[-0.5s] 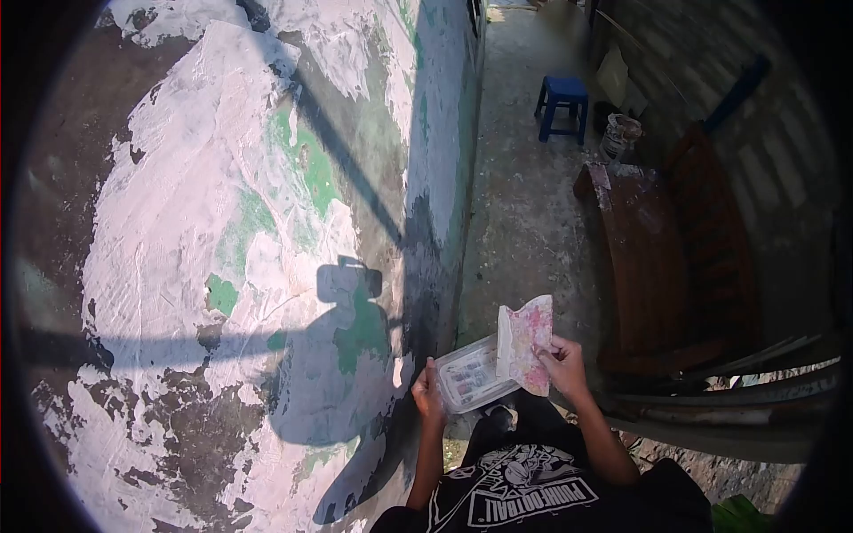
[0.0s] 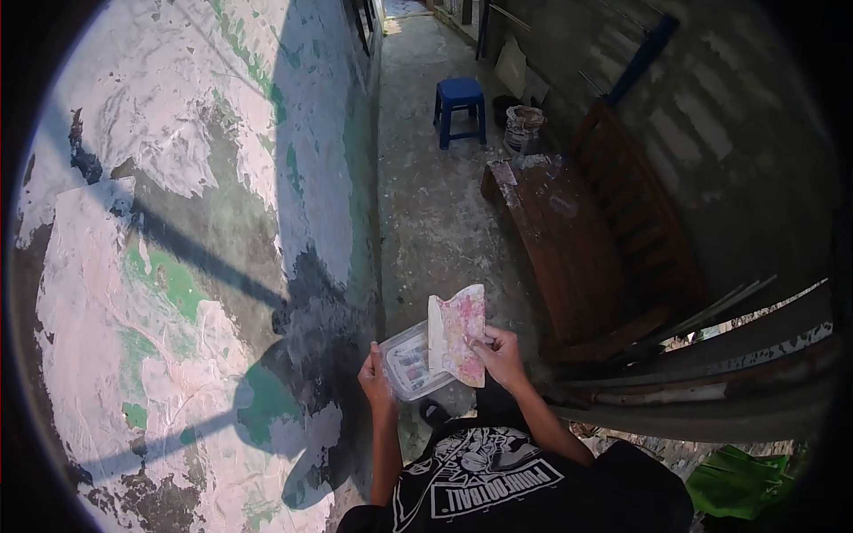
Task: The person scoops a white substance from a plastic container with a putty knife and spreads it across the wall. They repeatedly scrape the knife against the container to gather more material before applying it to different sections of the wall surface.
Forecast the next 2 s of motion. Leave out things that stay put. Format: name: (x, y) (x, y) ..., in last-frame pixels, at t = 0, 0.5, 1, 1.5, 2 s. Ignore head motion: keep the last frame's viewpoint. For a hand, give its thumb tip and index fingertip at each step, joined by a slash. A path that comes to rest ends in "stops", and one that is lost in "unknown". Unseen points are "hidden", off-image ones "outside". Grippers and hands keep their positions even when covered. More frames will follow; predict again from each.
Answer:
clear plastic container: (414, 361) (494, 243) (489, 154) (483, 87) (494, 54)
pink patterned scraper sheet: (457, 336) (538, 233) (526, 155) (512, 91) (518, 57)
left hand: (372, 346)/(392, 349) (456, 224)/(470, 231) (463, 137)/(473, 147) (464, 73)/(472, 83) (481, 43)/(487, 50)
right hand: (471, 343)/(466, 335) (546, 238)/(543, 234) (533, 158)/(530, 156) (518, 92)/(518, 92) (522, 59)/(521, 60)

